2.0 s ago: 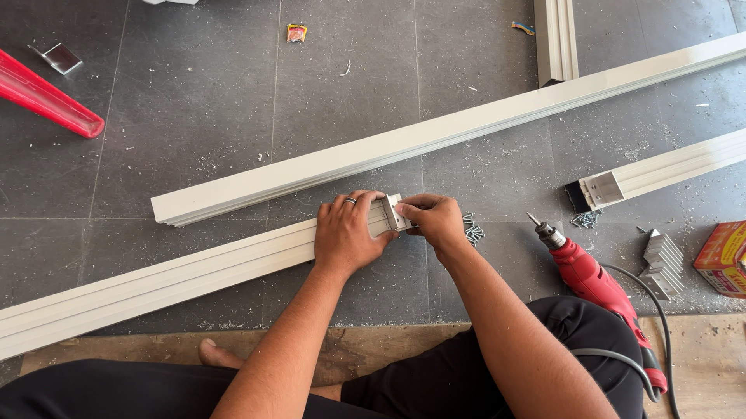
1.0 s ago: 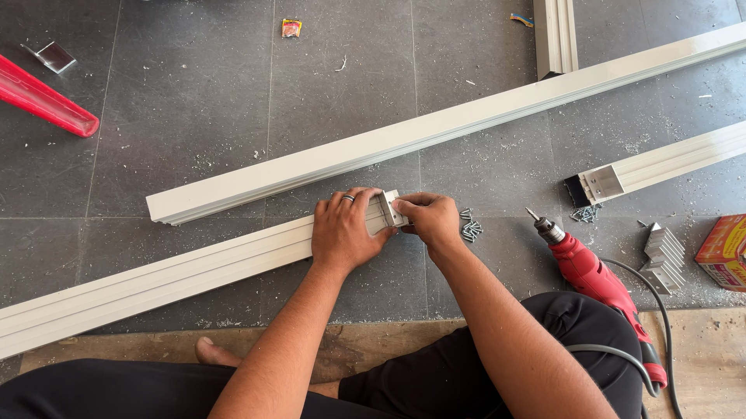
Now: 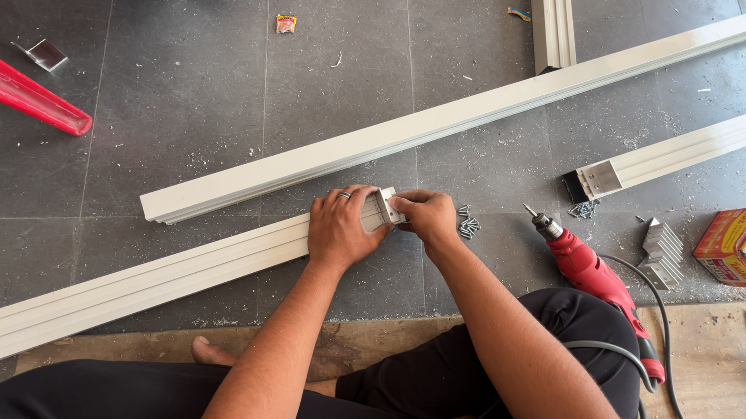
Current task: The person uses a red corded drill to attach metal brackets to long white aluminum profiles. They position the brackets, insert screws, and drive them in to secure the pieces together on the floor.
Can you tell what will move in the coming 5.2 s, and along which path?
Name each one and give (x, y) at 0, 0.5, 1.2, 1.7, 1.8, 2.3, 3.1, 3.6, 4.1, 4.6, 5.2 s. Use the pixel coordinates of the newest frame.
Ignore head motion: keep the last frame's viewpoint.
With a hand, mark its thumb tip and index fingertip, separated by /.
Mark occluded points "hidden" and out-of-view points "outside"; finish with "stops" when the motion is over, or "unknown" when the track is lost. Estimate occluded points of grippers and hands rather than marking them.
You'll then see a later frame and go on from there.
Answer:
red corded drill: (589, 272) (589, 272) (589, 272) (589, 272) (589, 272) (589, 272) (589, 272) (589, 272) (598, 273) (594, 272) outside
long white aluminum profile: (186, 275) (186, 275) (204, 268) (209, 264) (208, 264) (208, 264) (205, 266) (205, 266) (208, 262) (208, 258) (204, 254)
small metal screw: hidden hidden hidden hidden hidden (503, 215) (503, 226) (506, 231) (500, 233) (472, 240) hidden
right hand: (393, 200)/(396, 202) (392, 200)/(395, 201) (470, 198)/(463, 193) (469, 222)/(465, 215) (469, 220)/(466, 215) (506, 221)/(495, 216) (508, 235)/(500, 230) (510, 236)/(507, 231) (621, 258)/(636, 284) (620, 245)/(596, 276) outside/(668, 176)

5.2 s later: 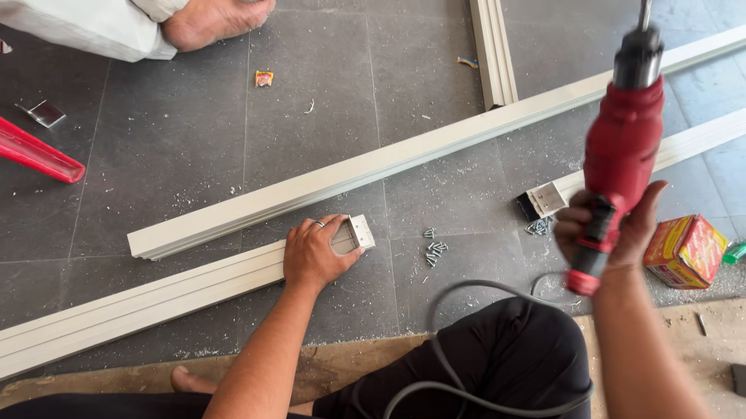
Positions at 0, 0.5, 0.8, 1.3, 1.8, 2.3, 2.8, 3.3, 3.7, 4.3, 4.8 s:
red corded drill: (620, 151) (420, 193) (325, 198) (231, 195) (229, 185) (217, 184) (181, 189) (240, 181) hidden (644, 191) outside
long white aluminum profile: (181, 293) (176, 297) (175, 296) (172, 295) (172, 297) (179, 293) (173, 296) (173, 293) (178, 292) (191, 289) (171, 305)
left hand: (361, 253)/(343, 219) (361, 253)/(343, 218) (362, 252)/(343, 218) (360, 252)/(341, 218) (359, 251)/(341, 218) (361, 252)/(342, 218) (361, 251)/(344, 218) (360, 252)/(341, 216) (361, 254)/(340, 215) (361, 246)/(349, 204) (419, 243)/(413, 235)
right hand: (665, 187)/(594, 188) (484, 204)/(484, 180) (431, 219)/(434, 184) (400, 232)/(394, 181) (387, 230)/(384, 197) (399, 233)/(385, 197) (404, 233)/(379, 192) (396, 232)/(392, 196) (453, 226)/(452, 211) (506, 220)/(481, 209) (502, 212)/(475, 206)

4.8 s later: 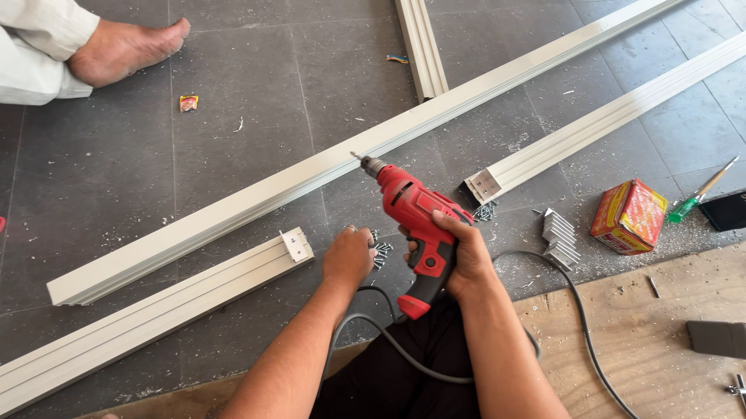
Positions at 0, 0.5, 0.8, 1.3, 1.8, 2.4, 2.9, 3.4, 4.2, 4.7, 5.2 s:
red corded drill: (421, 214) (399, 222) (378, 237) (371, 240) (371, 240) (364, 245) (391, 233) (360, 228) (313, 228) (305, 231) (307, 232)
long white aluminum profile: (157, 317) (157, 317) (157, 317) (157, 317) (157, 317) (157, 317) (157, 317) (30, 364) (61, 341) (64, 344) (57, 345)
small metal screw: hidden hidden (270, 196) (266, 197) (266, 205) (264, 222) (281, 235) hidden hidden hidden hidden
left hand: (376, 251)/(370, 243) (310, 207)/(314, 197) (258, 199)/(272, 197) (254, 195)/(268, 200) (256, 200)/(266, 207) (257, 212)/(264, 220) (286, 241)/(290, 232) (315, 279)/(314, 249) (324, 265)/(298, 230) stops
right hand: (436, 213)/(417, 209) (419, 230)/(397, 224) (405, 248)/(385, 241) (394, 252)/(377, 249) (390, 249)/(375, 245) (381, 252)/(370, 244) (403, 247)/(402, 230) (355, 250)/(366, 213) (324, 257)/(328, 210) (329, 256)/(320, 216) (332, 261)/(317, 216)

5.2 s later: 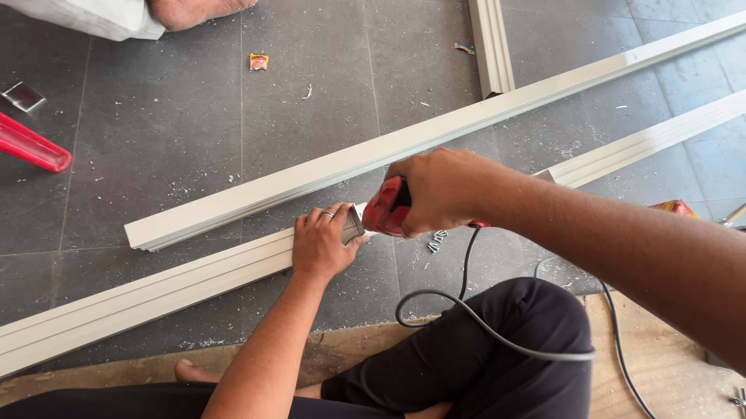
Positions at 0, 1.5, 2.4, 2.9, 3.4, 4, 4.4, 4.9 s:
red corded drill: (389, 207) (577, 279) hidden hidden hidden (570, 293) stops
long white aluminum profile: (181, 285) (232, 278) outside outside outside (109, 292) (15, 316) (185, 254)
metal angle bracket: (360, 220) (364, 218) hidden hidden hidden hidden (440, 158) (501, 119)
left hand: (367, 242)/(347, 206) (348, 254)/(339, 204) (103, 282)/(42, 265) outside outside outside/(12, 276) outside/(9, 282) (5, 287)/(19, 284)
right hand: (417, 238)/(396, 192) (574, 278)/(549, 277) (334, 246)/(333, 200) (289, 265)/(265, 222) (336, 199)/(338, 175) (302, 256)/(304, 201) (312, 236)/(299, 191) (361, 203)/(344, 170)

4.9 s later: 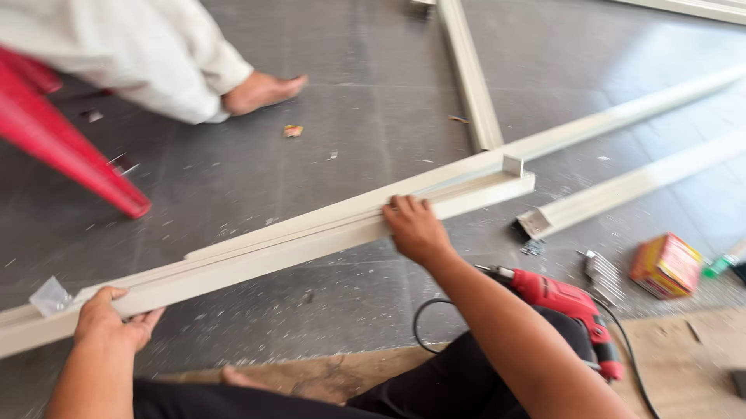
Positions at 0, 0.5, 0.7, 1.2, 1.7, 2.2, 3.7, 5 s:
long white aluminum profile: (262, 258) (343, 251) (384, 241) (391, 240) (425, 245) (518, 212) (725, 143) (725, 143)
long white aluminum profile: (513, 154) (513, 154) (513, 154) (513, 154) (513, 154) (513, 154) (454, 180) (543, 179)
metal angle bracket: (514, 168) (638, 161) (679, 155) (695, 151) hidden hidden hidden hidden
left hand: (126, 287)/(131, 290) (297, 264)/(288, 275) (221, 275)/(213, 287) (162, 287)/(155, 303) (152, 290)/(95, 333) (167, 278)/(122, 304) (238, 260)/(237, 260) (278, 280)/(265, 264)
right hand: (396, 234)/(384, 206) (431, 237)/(411, 215) (483, 224)/(475, 210) (428, 225)/(421, 212) (434, 244)/(432, 220) (452, 242)/(434, 219) (419, 226)/(431, 194) (511, 245)/(513, 235)

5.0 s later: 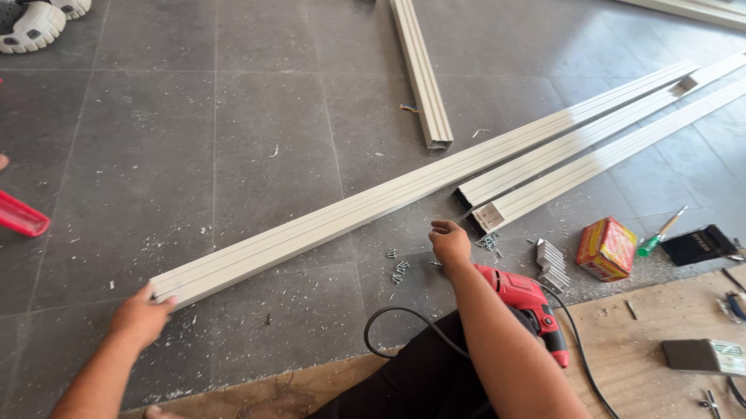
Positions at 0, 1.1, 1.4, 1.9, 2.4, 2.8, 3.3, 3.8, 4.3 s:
long white aluminum profile: (449, 170) (465, 173) stops
metal angle bracket: hidden hidden (541, 252) (487, 214) (307, 291) (307, 291) (307, 291) (296, 296) (265, 312)
left hand: (175, 299)/(157, 283) (209, 285)/(186, 264) (205, 285)/(179, 263) (200, 292)/(175, 271) (245, 303)/(231, 279) (260, 299)/(251, 276) (291, 297)/(286, 276) (288, 309)/(286, 300) (250, 323)/(252, 313)
right hand: (427, 232)/(428, 222) (483, 220)/(479, 216) (546, 243)/(545, 238) (497, 223)/(491, 216) (341, 267)/(334, 260) (429, 251)/(425, 246) (428, 261)/(423, 256) stops

